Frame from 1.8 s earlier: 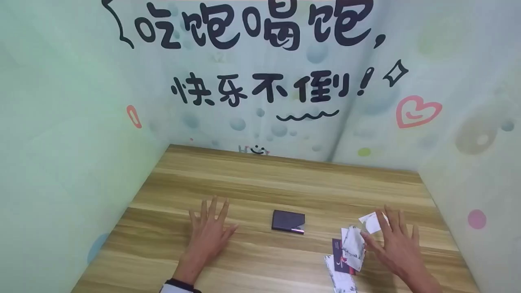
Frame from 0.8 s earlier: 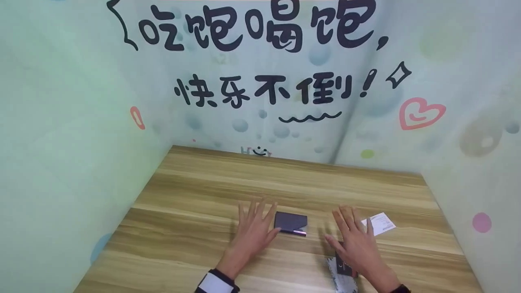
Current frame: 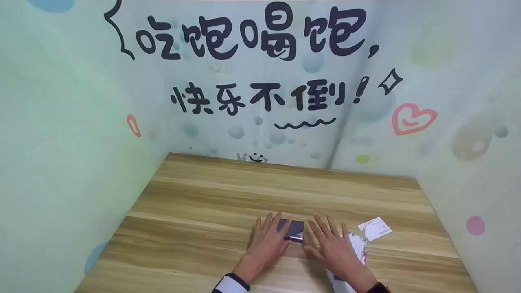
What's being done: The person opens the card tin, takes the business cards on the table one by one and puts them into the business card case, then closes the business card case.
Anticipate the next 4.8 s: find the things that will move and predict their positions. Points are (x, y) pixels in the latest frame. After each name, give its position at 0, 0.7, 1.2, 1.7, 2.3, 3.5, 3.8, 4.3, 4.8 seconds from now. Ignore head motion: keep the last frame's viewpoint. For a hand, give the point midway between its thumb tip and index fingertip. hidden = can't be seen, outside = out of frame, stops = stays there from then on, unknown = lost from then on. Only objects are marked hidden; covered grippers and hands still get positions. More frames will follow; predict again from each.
dark business card case: (293, 230) (293, 230) (289, 229) (289, 230) (290, 230) (289, 226) (289, 224) stops
left hand: (290, 223) (292, 227) (287, 227) (286, 225) (281, 223) (279, 206) (279, 206) (280, 214) (280, 214)
right hand: (306, 228) (294, 238) (292, 242) stops

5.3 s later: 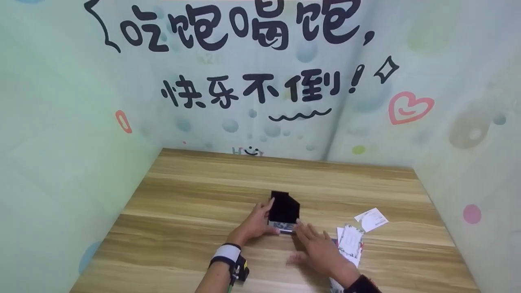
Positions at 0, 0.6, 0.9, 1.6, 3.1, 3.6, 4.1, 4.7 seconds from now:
white card with leafy border: (351, 241) (350, 238) (350, 236) (351, 237) (299, 212) (285, 214) (281, 213) (280, 213)
right hand: (293, 232) (340, 215) (352, 231) (352, 236) (303, 210) (289, 211) stops

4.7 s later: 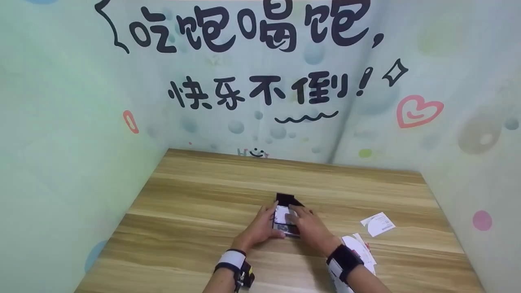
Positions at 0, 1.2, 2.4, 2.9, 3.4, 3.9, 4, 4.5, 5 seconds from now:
white card with gold curve: (358, 249) (358, 249) (355, 249) (356, 248) (356, 248) (355, 249) (355, 249) (353, 242) (341, 227)
right hand: (290, 215) (293, 225) (360, 248) (363, 248) (363, 249) (364, 249) (362, 250) (359, 244) (347, 227)

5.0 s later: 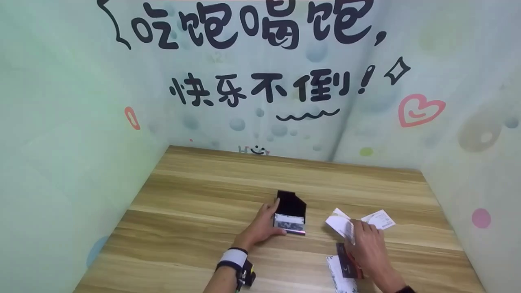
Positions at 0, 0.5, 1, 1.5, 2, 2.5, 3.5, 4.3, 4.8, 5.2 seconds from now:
white card with gold curve: (342, 225) (317, 218) (299, 214) (289, 212) (286, 212) (285, 215) (285, 221) (290, 220) stops
right hand: (348, 224) (325, 216) (305, 211) (296, 211) (293, 209) (294, 214) (295, 222) (332, 216) (357, 241) (362, 249)

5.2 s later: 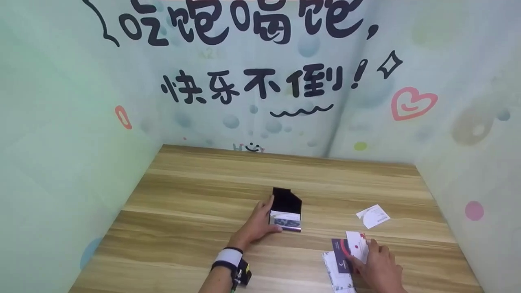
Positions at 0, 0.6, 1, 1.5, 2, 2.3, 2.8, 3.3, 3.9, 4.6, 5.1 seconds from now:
white card with red marks: (357, 246) (358, 244) (357, 243) (355, 243) (347, 231) (334, 228) (320, 223) (303, 214) (284, 209) stops
right hand: (358, 243) (363, 246) (360, 249) (360, 245) (351, 231) (340, 227) (327, 219) (309, 209) (292, 205) stops

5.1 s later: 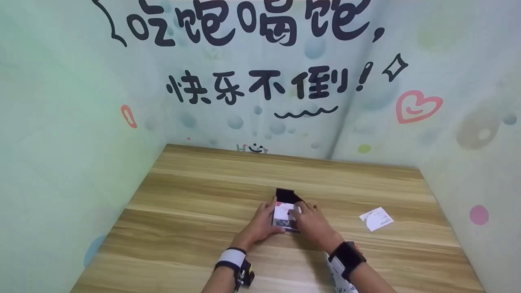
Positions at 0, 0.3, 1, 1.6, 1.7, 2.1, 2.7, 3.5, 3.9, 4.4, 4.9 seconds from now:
white card with gold curve: (376, 218) (376, 218) (376, 218) (376, 218) (376, 218) (376, 218) (377, 219) (379, 226) (375, 227) (374, 227) (362, 222)
right hand: (294, 209) (292, 215) (292, 220) (320, 215) (330, 217) (360, 217) (385, 211) (381, 221) (378, 226) (377, 226) (366, 220)

